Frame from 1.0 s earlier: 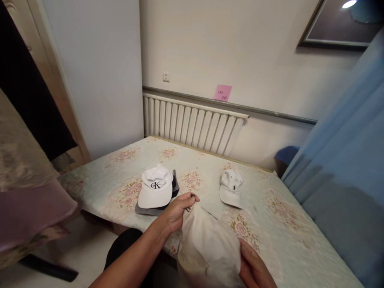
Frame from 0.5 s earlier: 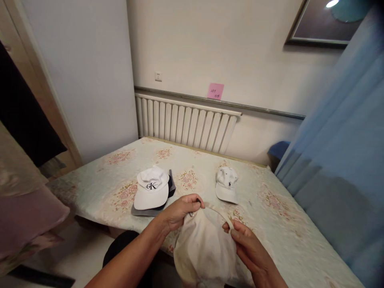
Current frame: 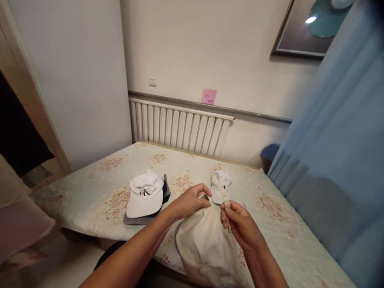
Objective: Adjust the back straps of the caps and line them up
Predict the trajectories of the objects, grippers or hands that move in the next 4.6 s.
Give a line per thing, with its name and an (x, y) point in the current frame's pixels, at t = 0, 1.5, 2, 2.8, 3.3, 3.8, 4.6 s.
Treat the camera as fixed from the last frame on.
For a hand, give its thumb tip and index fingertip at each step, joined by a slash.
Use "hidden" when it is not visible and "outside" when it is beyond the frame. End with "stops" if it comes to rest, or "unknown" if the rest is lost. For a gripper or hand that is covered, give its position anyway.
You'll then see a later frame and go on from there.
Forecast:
beige baseball cap: (206, 243) (212, 254) (205, 252) (202, 255) (200, 257) (200, 259) (203, 262)
left hand: (210, 204)/(211, 198) (215, 215)/(214, 211) (204, 212)/(205, 208) (203, 213)/(203, 208) (202, 214)/(202, 208) (203, 217)/(203, 210) (210, 222)/(209, 217)
right hand: (227, 206)/(223, 207) (220, 205)/(216, 210) (221, 209)/(218, 214) (214, 214)/(218, 225) (212, 215)/(215, 226) (209, 216)/(212, 228) (211, 221)/(213, 220)

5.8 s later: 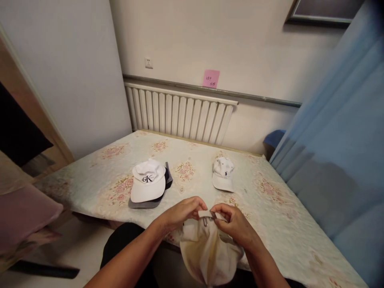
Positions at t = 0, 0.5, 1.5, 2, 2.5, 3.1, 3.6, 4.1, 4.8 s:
beige baseball cap: (209, 250) (207, 251) (210, 239) (213, 248) (213, 253) (212, 254) (214, 254) (211, 259) (212, 257)
left hand: (200, 200)/(206, 210) (206, 216)/(201, 217) (204, 205)/(198, 205) (215, 213)/(209, 212) (216, 216)/(212, 215) (216, 217)/(212, 215) (208, 224)/(212, 219) (211, 228)/(210, 226) (210, 227)/(206, 223)
right hand: (217, 221)/(210, 216) (217, 223)/(212, 214) (231, 215)/(226, 212) (218, 209)/(218, 216) (217, 216)/(219, 215) (216, 220)/(218, 216) (218, 222)/(218, 219) (214, 228)/(213, 227) (215, 218)/(218, 221)

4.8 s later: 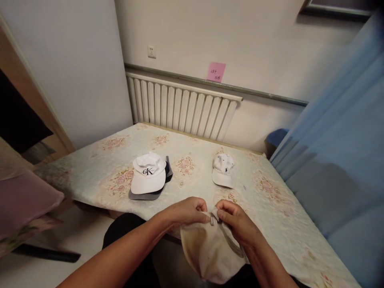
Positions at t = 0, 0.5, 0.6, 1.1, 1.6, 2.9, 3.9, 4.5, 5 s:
beige baseball cap: (211, 249) (216, 250) (217, 251) (214, 253) (210, 252) (202, 252) stops
right hand: (216, 212)/(218, 216) (215, 216)/(217, 221) (215, 217)/(217, 222) (212, 218)/(215, 224) (213, 219)/(214, 230) (209, 220)/(208, 226) (210, 225)/(206, 223) (209, 222)/(205, 225) (207, 224)/(204, 218)

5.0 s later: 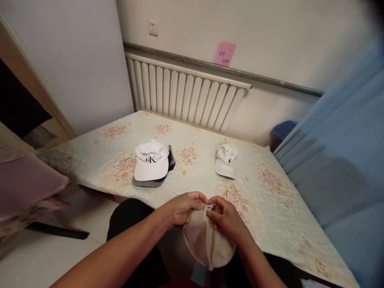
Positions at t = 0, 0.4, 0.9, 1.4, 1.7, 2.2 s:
beige baseball cap: (208, 238) (204, 239) (204, 238) (206, 238) (211, 236) (216, 222)
left hand: (206, 209)/(206, 202) (207, 212)/(205, 204) (207, 215)/(207, 208) (205, 220)/(204, 215) (208, 227)/(206, 225) (214, 215)/(218, 215)
right hand: (210, 212)/(207, 206) (212, 211)/(212, 205) (221, 218)/(220, 207) (214, 220)/(211, 223) (215, 217)/(213, 220) (235, 199)/(233, 196)

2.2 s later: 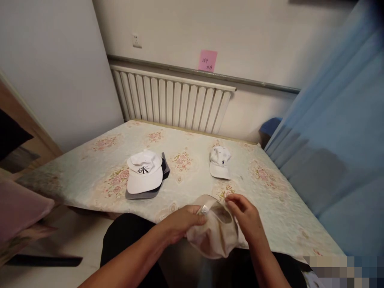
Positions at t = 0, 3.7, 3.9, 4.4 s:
beige baseball cap: (213, 228) (187, 181) (185, 180) (187, 188)
left hand: (209, 221)/(213, 220) (173, 171)/(181, 166) (173, 170)/(182, 167) (175, 172)/(186, 171)
right hand: (229, 202)/(228, 199) (199, 191)/(202, 187) (200, 190)/(199, 186) unknown

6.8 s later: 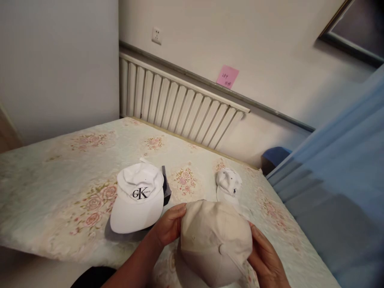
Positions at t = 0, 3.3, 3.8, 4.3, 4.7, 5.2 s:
beige baseball cap: (214, 242) (204, 230) (204, 224) (205, 224) (205, 221) (203, 217)
left hand: (187, 209)/(196, 205) (187, 203)/(192, 197) (186, 204)/(194, 199) (186, 206)/(192, 198) (185, 204)/(192, 197) (191, 210)/(200, 206)
right hand: (250, 227)/(245, 220) (230, 270)/(218, 250) (227, 251)/(229, 236) (228, 251)/(227, 238) (231, 248)/(231, 237) (213, 234)/(209, 219)

